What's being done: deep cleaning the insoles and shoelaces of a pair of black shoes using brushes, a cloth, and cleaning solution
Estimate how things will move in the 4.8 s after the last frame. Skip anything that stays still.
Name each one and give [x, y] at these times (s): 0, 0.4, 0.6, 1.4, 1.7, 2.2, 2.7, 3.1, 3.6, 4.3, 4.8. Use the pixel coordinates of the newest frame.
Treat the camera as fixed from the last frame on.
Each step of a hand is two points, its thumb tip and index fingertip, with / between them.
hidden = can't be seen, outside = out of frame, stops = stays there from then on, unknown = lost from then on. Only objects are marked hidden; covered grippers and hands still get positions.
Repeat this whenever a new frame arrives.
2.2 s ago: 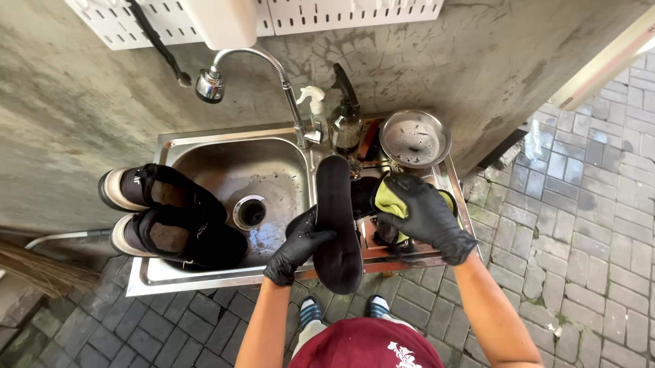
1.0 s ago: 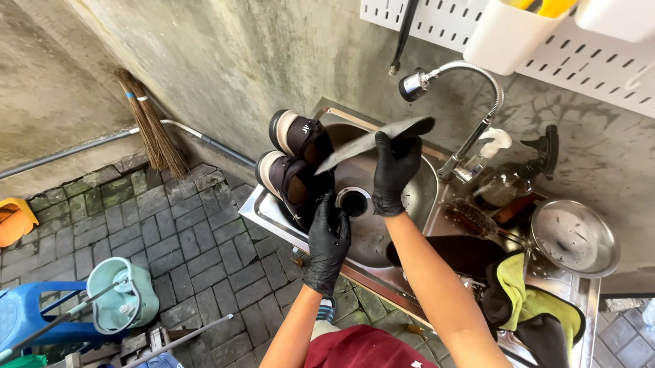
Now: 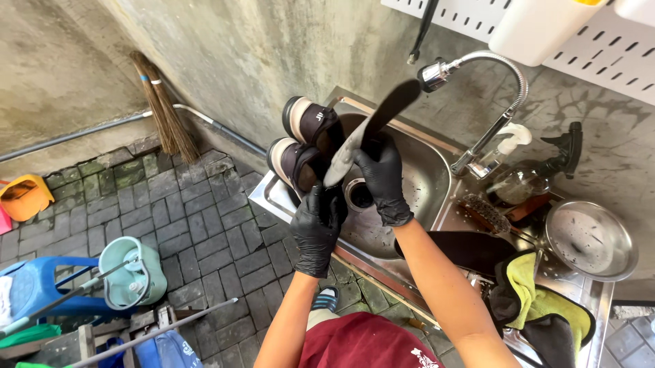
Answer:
black insole with grey underside: [368, 130] [335, 153] [326, 159] [327, 164] stops
black insole with grey underside: [461, 249] [461, 249] [461, 249] [461, 249] [459, 243] [476, 238] [471, 199] [472, 206] [471, 209] [472, 214] [467, 271]
yellow-green and grey cloth: [539, 309] [539, 309] [539, 309] [539, 309] [539, 298] [556, 329] [471, 291] [506, 295] [549, 325] [534, 319] [479, 304]
left hand: [333, 198]/[320, 183] [317, 203]/[315, 194] [317, 202]/[315, 194] [334, 212]/[333, 195] [410, 230]/[393, 210] [410, 225]/[411, 219] [387, 205]/[382, 193] [390, 208]/[388, 198] [390, 213]/[388, 203] [394, 218]/[392, 209] [428, 262]/[426, 256]
right hand: [354, 152]/[367, 132] [321, 166]/[338, 150] [303, 176]/[325, 149] [354, 195]/[366, 161] [505, 253]/[531, 240] [595, 339]/[622, 334] [413, 288]/[417, 258] [478, 277]/[498, 251] [577, 334]/[591, 320] [548, 309]/[576, 306] [512, 283]/[507, 277]

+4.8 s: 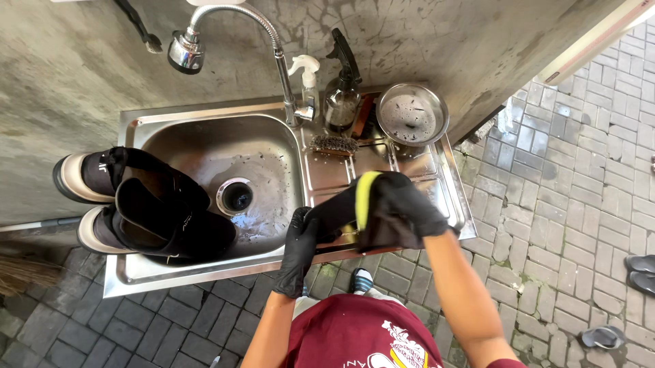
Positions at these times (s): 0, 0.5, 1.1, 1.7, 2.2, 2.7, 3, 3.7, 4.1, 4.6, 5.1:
black insole with grey underside: [343, 208] [359, 201] [353, 200] [351, 195] [377, 193] [323, 195] [337, 201] [347, 195] [348, 196] [308, 149] [295, 150]
yellow-green and grey cloth: [384, 212] [396, 218] [413, 220] [430, 224] [445, 220] [452, 220] [447, 223] [453, 216] [426, 223] [408, 228] [414, 214]
left hand: [318, 218]/[315, 213] [322, 218]/[323, 221] [320, 217]/[322, 221] [314, 209]/[303, 209] [364, 193]/[358, 178] [314, 195]/[306, 203] [319, 195]/[317, 205] [347, 214]/[338, 173] [352, 217]/[336, 178] [285, 176]/[291, 176] [272, 177]/[281, 179]
right hand: [385, 187]/[381, 183] [344, 218]/[336, 199] [357, 220]/[346, 202] [374, 207]/[369, 191] [425, 192]/[422, 175] [426, 196]/[427, 176] [420, 198]/[417, 179] [439, 193]/[437, 173] [376, 199]/[372, 183] [363, 206]/[362, 199] [389, 185]/[387, 166]

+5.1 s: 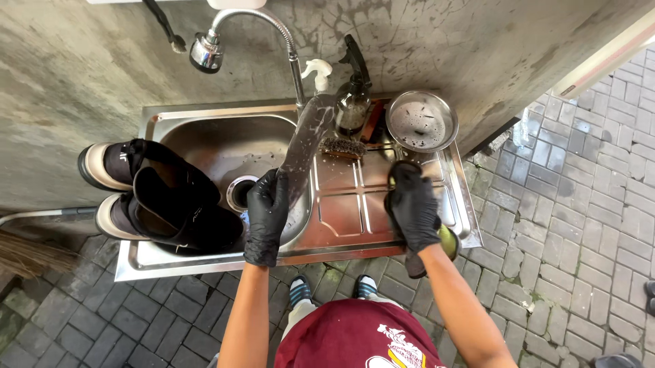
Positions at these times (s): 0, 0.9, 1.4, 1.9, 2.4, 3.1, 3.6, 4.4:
black insole with grey underside: [305, 148] [355, 215] [353, 209] [348, 210] [346, 197] [349, 209] [359, 207] [358, 205]
yellow-green and grey cloth: [420, 220] [431, 205] [403, 187] [395, 195] [382, 205] [401, 200] [422, 202] [423, 200]
left hand: [282, 175]/[290, 177] [327, 195]/[319, 173] [320, 213]/[311, 212] [319, 212]/[312, 210] [317, 208]/[313, 209] [318, 206]/[313, 202] [332, 171]/[331, 155] [358, 197]/[367, 177]
right hand: [397, 190]/[395, 171] [443, 185]/[445, 176] [411, 172]/[422, 147] [364, 201]/[361, 193] [330, 228]/[320, 216] [360, 198]/[363, 193] [376, 185]/[374, 170] [377, 206]/[367, 170]

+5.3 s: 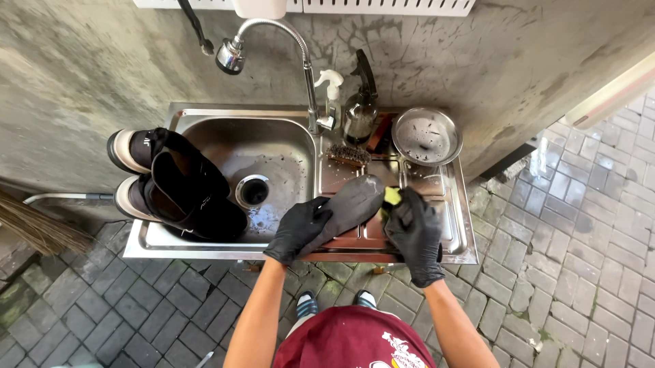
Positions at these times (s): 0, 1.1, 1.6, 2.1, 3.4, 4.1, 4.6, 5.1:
black insole with grey underside: [344, 212] [346, 216] [328, 193] [288, 192] [180, 143] [186, 152] stops
yellow-green and grey cloth: [403, 213] [397, 208] [406, 207] [411, 208] [411, 208] [398, 206] [306, 205] [415, 204]
left hand: [331, 212]/[330, 202] [324, 217]/[328, 204] [310, 208]/[308, 200] [292, 212]/[294, 213] [221, 216]/[211, 202] [336, 206]/[338, 195] [298, 181]/[301, 170] [294, 195]/[299, 185]
right hand: [391, 211]/[405, 185] [380, 193]/[394, 186] [384, 198]/[401, 178] [300, 231]/[296, 164] [166, 170]/[177, 136] [371, 208]/[377, 178] [303, 224]/[301, 205] [390, 203]/[392, 198]

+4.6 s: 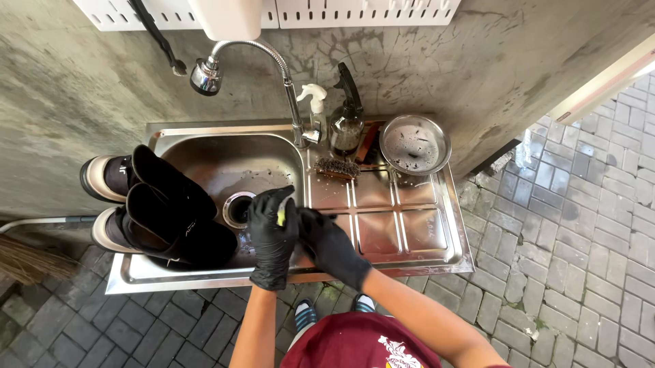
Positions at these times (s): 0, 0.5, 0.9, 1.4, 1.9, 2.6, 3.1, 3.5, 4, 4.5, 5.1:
yellow-green and grey cloth: [298, 221] [409, 214] [350, 210] [432, 217] stops
bunch of black shoelaces: hidden hidden hidden hidden hidden hidden [403, 146] [415, 130] [399, 144] [414, 141] [426, 131]
left hand: [288, 201]/[291, 190] [284, 217]/[289, 207] [313, 206]/[318, 192] [334, 228]/[337, 213] [343, 238]/[348, 223] [345, 236]/[352, 222] [349, 235]/[357, 222] [368, 223]/[375, 214] [367, 206]/[375, 199] [376, 183]/[383, 168] [425, 118]/[426, 104]
right hand: [296, 242]/[293, 223] [385, 216]/[386, 210] [356, 215]/[339, 222] [429, 179]/[447, 155] [392, 156]/[393, 131] [403, 151]/[394, 147] [411, 157]/[392, 144] [425, 140]/[413, 117] [396, 153]/[393, 145] [406, 147]/[401, 132] [424, 108]/[416, 106]

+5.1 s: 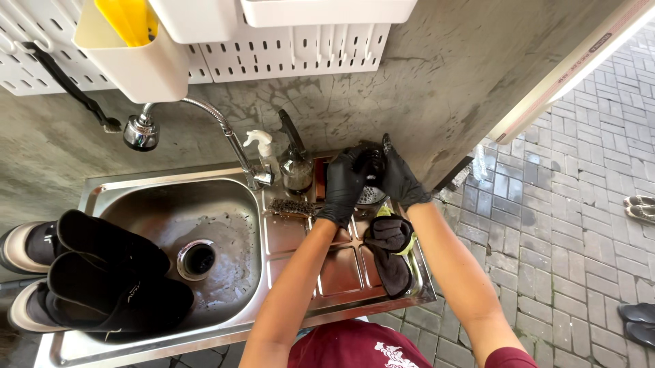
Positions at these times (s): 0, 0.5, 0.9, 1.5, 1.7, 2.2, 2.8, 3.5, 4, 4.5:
bunch of black shoelaces: [375, 166] [362, 163] [354, 167] [372, 161] [373, 167] [367, 162] [362, 161] [361, 157] [366, 163] [370, 163]
left hand: [371, 154]/[370, 141] [372, 172]/[371, 150] [344, 162]/[342, 144] [365, 174]/[371, 150] [367, 161]/[371, 158] [369, 175]/[363, 149] [375, 155]/[365, 153] [367, 145]/[362, 141] [341, 147]/[338, 146] [346, 148]/[344, 143]
right hand: [370, 144]/[364, 142] [354, 139]/[352, 152] [348, 156]/[355, 147] [356, 163]/[357, 149] [363, 147]/[353, 153] [355, 170]/[354, 143] [340, 186]/[337, 160] [341, 183]/[333, 161] [367, 166]/[353, 149] [365, 139]/[362, 158]

